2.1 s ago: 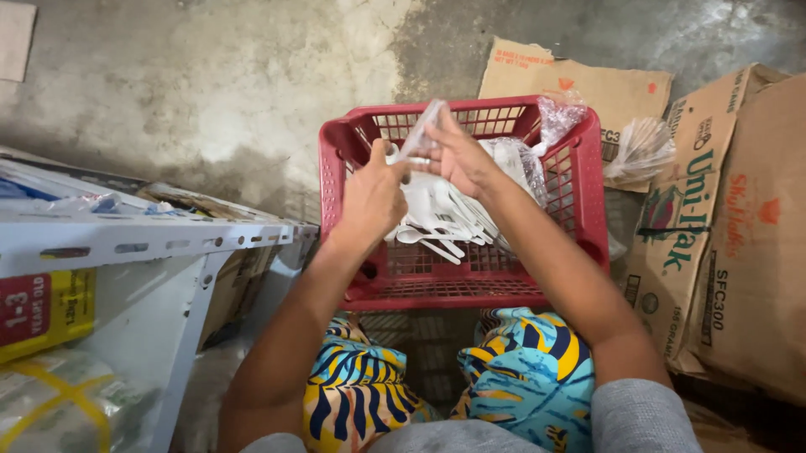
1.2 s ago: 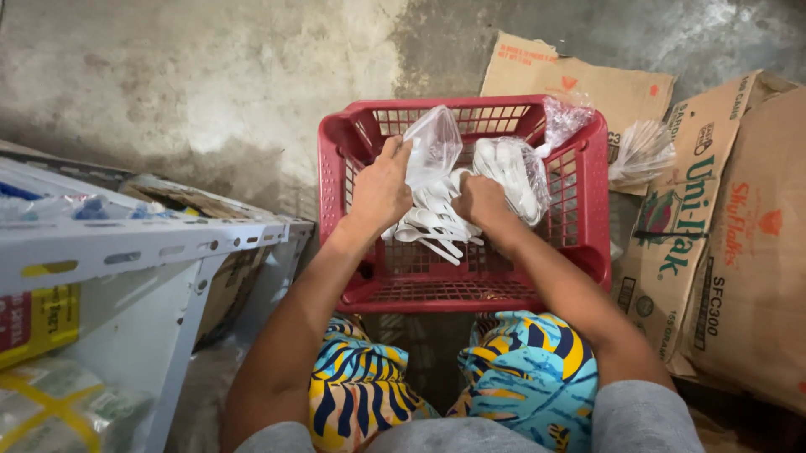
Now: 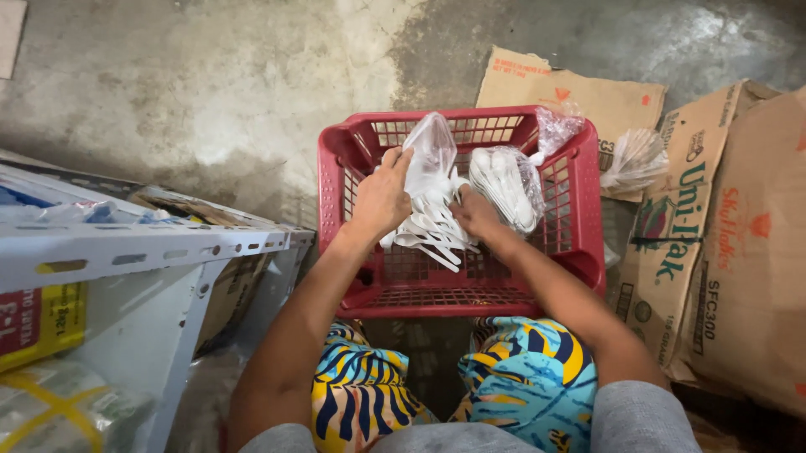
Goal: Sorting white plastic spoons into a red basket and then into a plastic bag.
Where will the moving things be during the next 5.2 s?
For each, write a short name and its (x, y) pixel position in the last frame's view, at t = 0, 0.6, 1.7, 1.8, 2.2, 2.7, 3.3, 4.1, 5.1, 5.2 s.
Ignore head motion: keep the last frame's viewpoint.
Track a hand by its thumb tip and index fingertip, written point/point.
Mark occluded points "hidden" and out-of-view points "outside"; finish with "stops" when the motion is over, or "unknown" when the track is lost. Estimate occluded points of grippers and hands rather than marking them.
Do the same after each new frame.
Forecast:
small clear plastic bag: (429, 151) (432, 150) (409, 172) (410, 171) (410, 171) (406, 169) (423, 144) (422, 151) stops
small bunch of white plastic spoons: (460, 191) (486, 157) (423, 181) (425, 180) (422, 177) hidden hidden hidden hidden hidden
left hand: (400, 194)/(409, 150) (409, 196)/(413, 151) (437, 219)/(443, 168) (438, 219)/(444, 168) (438, 227)/(447, 173) (441, 223)/(450, 175) (402, 169)/(392, 117) stops
right hand: (450, 208)/(463, 199) (489, 170)/(478, 168) (430, 176)/(412, 179) (432, 184)/(421, 182) (433, 184)/(428, 196) (431, 168)/(424, 178) (494, 132)/(493, 134) (462, 210)/(469, 202) (449, 228)/(449, 215) (446, 222)/(448, 213)

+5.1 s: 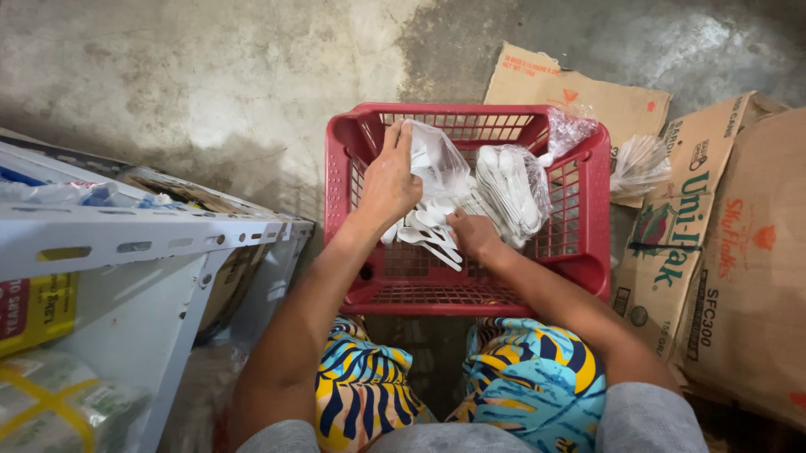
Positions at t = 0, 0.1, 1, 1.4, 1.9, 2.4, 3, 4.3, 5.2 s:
small clear plastic bag: (436, 159) (436, 158) (435, 158) (437, 160) (455, 172) (429, 161) (424, 156) (436, 155) (432, 156)
small bunch of white plastic spoons: hidden hidden (464, 210) (464, 208) (503, 214) (424, 178) hidden hidden hidden
left hand: (409, 178)/(404, 122) (410, 178)/(406, 123) (410, 178)/(406, 122) (411, 178)/(409, 121) (425, 194)/(444, 138) (435, 216)/(456, 160) (429, 196)/(444, 141) (415, 177)/(415, 119) (409, 175)/(413, 117)
right hand: (452, 235)/(452, 221) (449, 229)/(452, 220) (450, 227)/(460, 219) (454, 229)/(461, 217) (498, 221)/(501, 209) (427, 172)/(419, 177) (436, 175)/(430, 175) (449, 211)/(457, 198) (467, 201)/(469, 193)

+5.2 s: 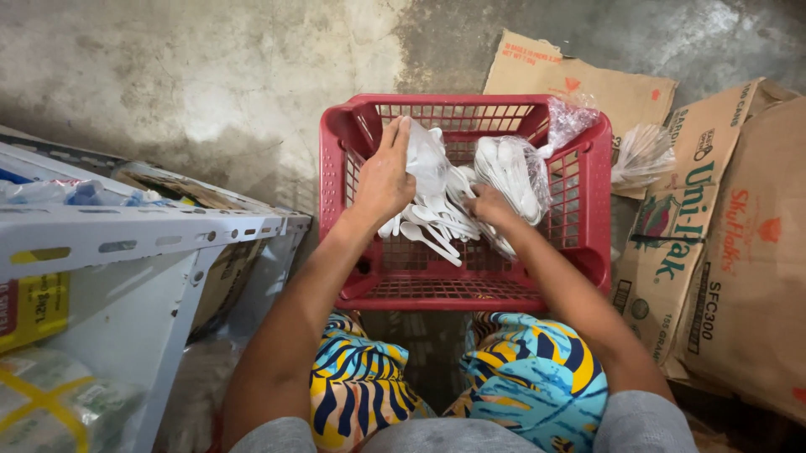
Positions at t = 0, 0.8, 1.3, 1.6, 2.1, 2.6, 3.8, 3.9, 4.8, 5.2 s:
small clear plastic bag: (424, 156) (430, 160) (434, 162) (434, 161) (445, 126) (427, 125) (455, 155) (457, 156) (445, 167) (452, 149)
small bunch of white plastic spoons: (466, 186) (438, 168) (428, 169) hidden hidden hidden hidden hidden hidden hidden
small bunch of white plastic spoons: hidden hidden hidden hidden hidden (471, 183) (510, 175) (483, 178) hidden hidden
left hand: (401, 175)/(404, 116) (442, 211)/(459, 157) (459, 231)/(480, 177) (453, 217)/(476, 170) (415, 151)/(419, 79) (400, 150)/(396, 81) (433, 168)/(445, 109) (436, 181)/(453, 122) (455, 215)/(475, 165) (422, 167)/(424, 101)
right hand: (466, 198)/(468, 189) (445, 178)/(440, 192) (434, 168)/(428, 175) (439, 170)/(430, 173) (518, 131)/(515, 126) (464, 208)/(463, 205) (536, 190)/(520, 173) (509, 193)/(494, 175) (464, 169)/(445, 169) (518, 138)/(509, 132)

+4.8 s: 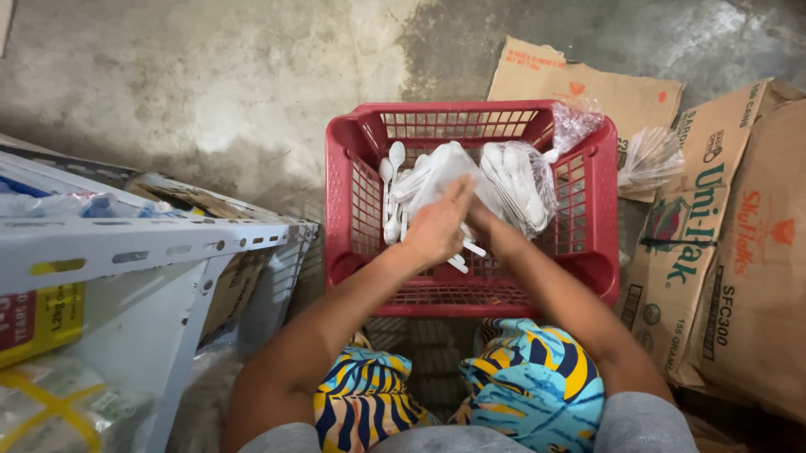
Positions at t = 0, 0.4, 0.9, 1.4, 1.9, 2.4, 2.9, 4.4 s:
small clear plastic bag: (441, 180) (444, 164) (423, 155) (418, 163) (429, 174) (430, 174) (420, 175) (418, 152)
small bunch of white plastic spoons: hidden hidden (463, 201) (454, 206) (485, 190) (458, 191) (419, 181) hidden
left hand: (451, 228)/(470, 178) (414, 182)/(414, 117) (395, 176)/(391, 116) (390, 182)/(385, 124) (400, 190)/(403, 133) (444, 205)/(453, 147) (453, 231)/(469, 175) (390, 172)/(384, 113)
right hand: (460, 181)/(442, 181) (511, 151)/(501, 144) (459, 223)/(461, 224) (444, 223)/(455, 221) (486, 203)/(493, 199) (464, 202)/(466, 194) (439, 196)/(443, 203) (444, 229)/(451, 223)

